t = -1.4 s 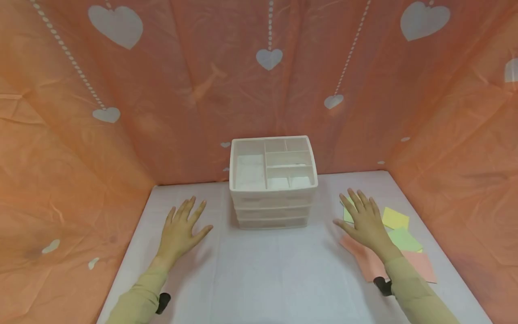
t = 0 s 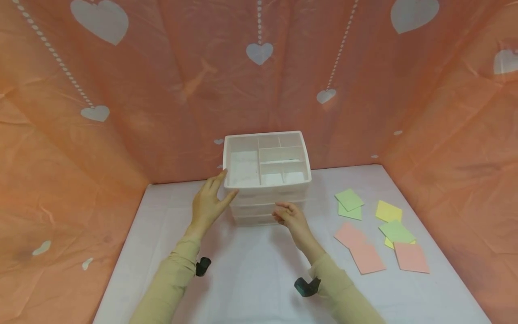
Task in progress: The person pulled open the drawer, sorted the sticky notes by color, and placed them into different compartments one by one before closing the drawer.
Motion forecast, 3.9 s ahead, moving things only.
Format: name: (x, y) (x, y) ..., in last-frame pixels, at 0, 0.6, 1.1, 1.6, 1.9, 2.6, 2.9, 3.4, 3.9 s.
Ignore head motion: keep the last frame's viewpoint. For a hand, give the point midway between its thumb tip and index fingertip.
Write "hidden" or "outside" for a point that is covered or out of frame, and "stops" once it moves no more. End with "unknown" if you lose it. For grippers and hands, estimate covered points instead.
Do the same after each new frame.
clear plastic drawer: (268, 196) (268, 196) (268, 197) (269, 199) (268, 200) (268, 204) (269, 206) (271, 212) (272, 214)
right hand: (274, 207) (269, 199) (272, 199) (276, 202) (277, 206) (283, 214) (284, 217) (287, 226) (286, 232)

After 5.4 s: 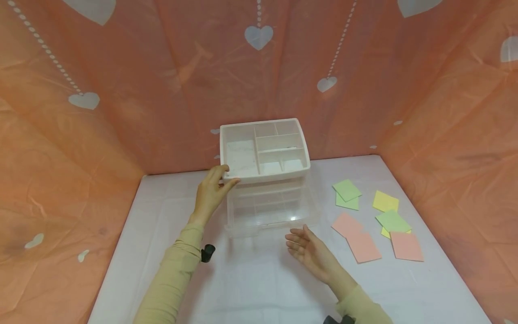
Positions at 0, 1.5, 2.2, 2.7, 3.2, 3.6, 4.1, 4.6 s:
pink sticky note pad: (363, 248) (363, 248) (362, 246) (362, 247) (363, 247) (365, 237) (363, 224) (363, 214)
right hand: (294, 229) (364, 242) (366, 253) (374, 247) (375, 247) (375, 237) (374, 223) (377, 214)

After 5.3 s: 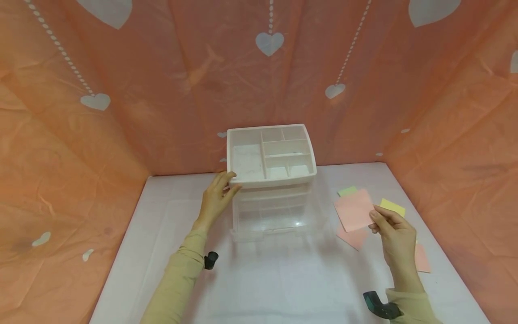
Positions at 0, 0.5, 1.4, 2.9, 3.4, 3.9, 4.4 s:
pink sticky note pad: (355, 211) (330, 201) (277, 195) (255, 210) stops
right hand: (369, 210) (344, 199) (288, 187) (264, 197) (263, 196) (269, 190) (285, 184)

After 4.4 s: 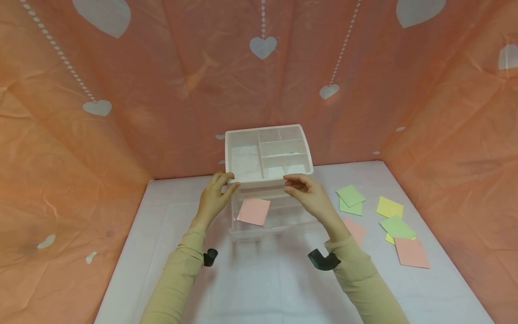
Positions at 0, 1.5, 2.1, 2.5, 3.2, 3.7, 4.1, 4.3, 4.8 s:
right hand: (282, 183) (340, 202) (345, 219) (352, 229) (358, 237) (366, 238) (367, 237) (368, 236) (369, 227)

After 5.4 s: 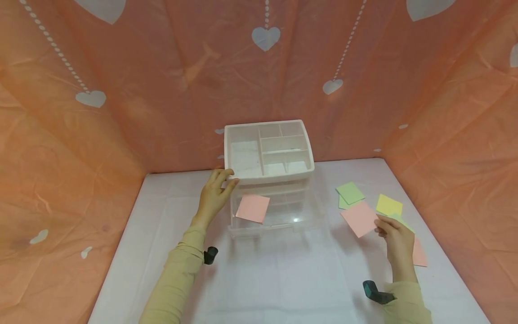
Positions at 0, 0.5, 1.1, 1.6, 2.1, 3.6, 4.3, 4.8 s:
pink sticky note pad: (360, 219) (362, 211) (350, 201) (326, 192) (301, 187) (276, 209) stops
right hand: (374, 216) (376, 209) (364, 200) (340, 190) (316, 182) (282, 199) (284, 200) (282, 194)

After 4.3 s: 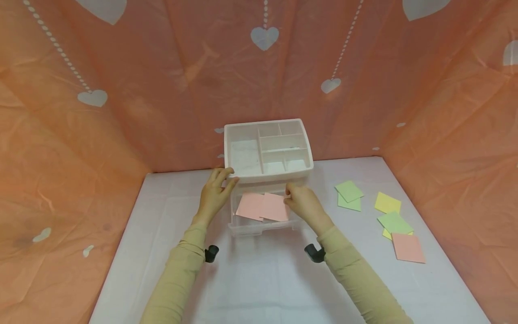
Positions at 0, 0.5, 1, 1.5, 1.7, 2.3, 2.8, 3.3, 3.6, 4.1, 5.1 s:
pink sticky note pad: (409, 248) (409, 248) (409, 248) (409, 248) (409, 248) (409, 248) (409, 248) (411, 246) (411, 248) (407, 243) (403, 217)
right hand: (283, 198) (282, 192) (302, 183) (345, 184) (362, 189) (400, 222) (411, 246) (408, 255) (411, 254) (416, 245) (416, 216)

